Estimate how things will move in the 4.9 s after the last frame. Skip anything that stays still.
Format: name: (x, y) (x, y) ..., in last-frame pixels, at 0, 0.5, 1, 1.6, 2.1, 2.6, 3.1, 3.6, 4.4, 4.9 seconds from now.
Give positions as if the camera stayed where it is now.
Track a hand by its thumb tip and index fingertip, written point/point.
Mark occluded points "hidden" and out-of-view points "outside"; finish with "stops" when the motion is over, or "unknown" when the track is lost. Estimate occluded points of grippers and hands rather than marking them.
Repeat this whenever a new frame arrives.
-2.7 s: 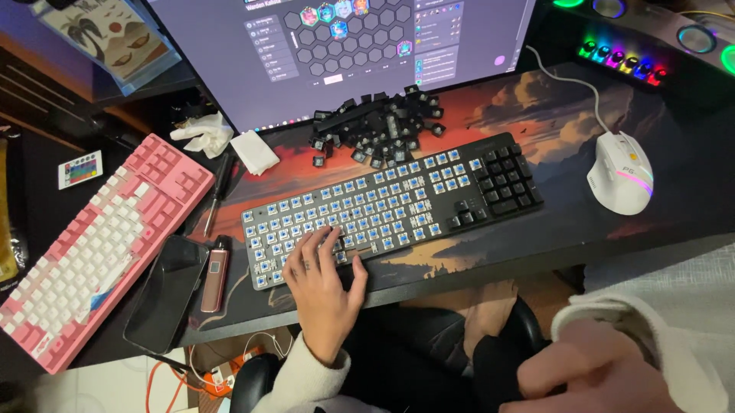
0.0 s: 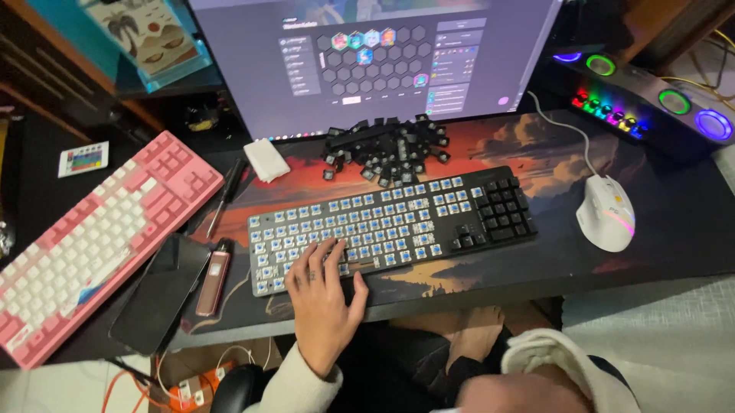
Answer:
crumpled white tissue: hidden hidden hidden (340, 292) (369, 304) (378, 293) (267, 239) (196, 234) (183, 240) (183, 240)
white wired mouse: (606, 213) (606, 213) (606, 213) (606, 213) (606, 213) (606, 213) (606, 213) (610, 202) (622, 203) (616, 204)
left hand: (356, 274)/(343, 245) (358, 274)/(346, 246) (356, 276)/(346, 247) (361, 308)/(367, 317) (373, 312)/(374, 325) (375, 301)/(384, 299) (258, 263)/(261, 284) (196, 270)/(185, 242) (269, 252)/(267, 230) (278, 253)/(265, 229)

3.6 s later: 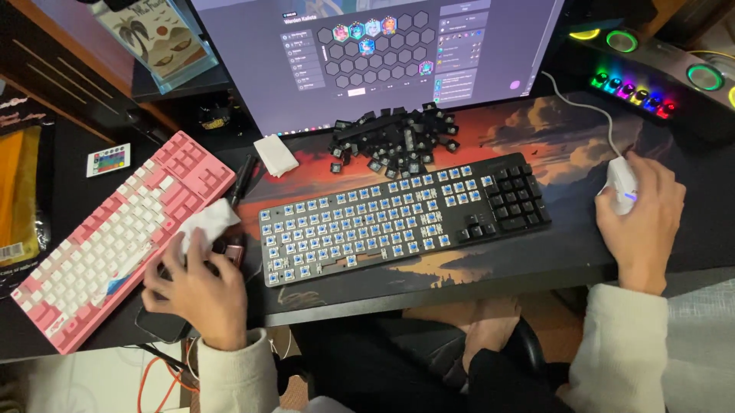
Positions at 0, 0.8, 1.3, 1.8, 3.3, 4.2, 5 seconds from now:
white wired mouse: (626, 187) (638, 187) (631, 188) (629, 186) (623, 190) (601, 193) (597, 192)
left hand: (210, 258)/(200, 232) (275, 241)/(274, 220) (286, 242)/(273, 219) (291, 244)/(279, 224) stops
right hand: (613, 194)/(629, 156) (617, 197)/(679, 157) (616, 195)/(674, 160) (616, 192)/(665, 161) (614, 199)/(648, 168) (599, 203)/(617, 169) (594, 204)/(614, 170)

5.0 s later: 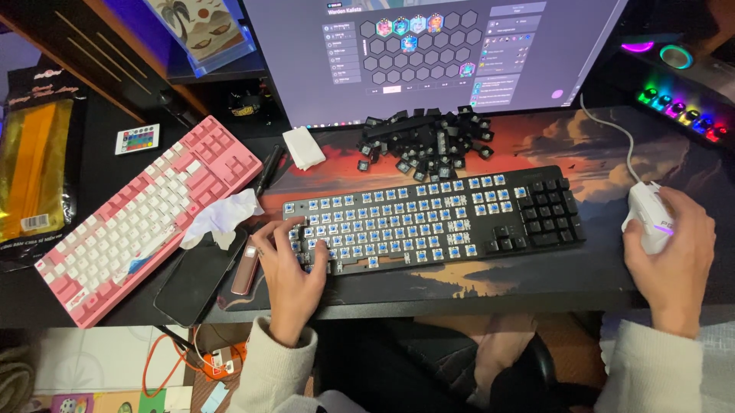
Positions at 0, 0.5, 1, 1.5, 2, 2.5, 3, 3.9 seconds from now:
white wired mouse: (651, 217) (650, 218) (649, 218) (648, 217) (668, 215) (671, 215) (668, 218) (653, 220)
right hand: (636, 227)/(663, 194) (637, 227)/(660, 193) (636, 227)/(651, 195) (636, 226)/(646, 197) (653, 219)/(676, 190) (656, 221)/(683, 192) (655, 225)/(681, 192) (642, 227)/(656, 195)

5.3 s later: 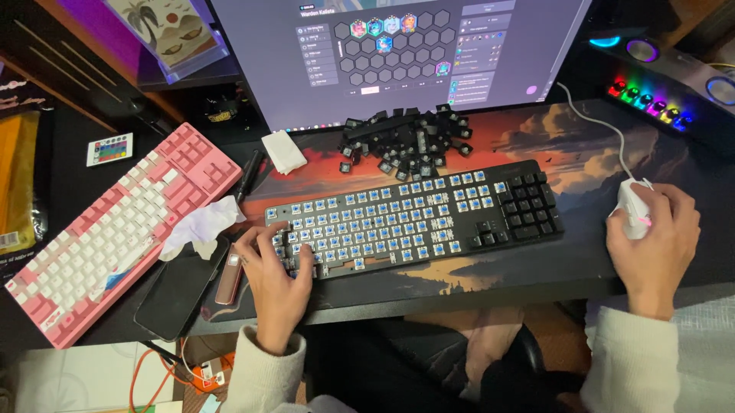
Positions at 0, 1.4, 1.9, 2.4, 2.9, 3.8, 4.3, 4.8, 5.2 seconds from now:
right hand: (623, 215)/(634, 190) (621, 212)/(637, 182) (623, 210)/(641, 182) (625, 210)/(646, 178) (625, 206)/(645, 176) (624, 210)/(647, 177) (622, 215)/(641, 181) (619, 218)/(626, 189) (618, 219)/(626, 184)

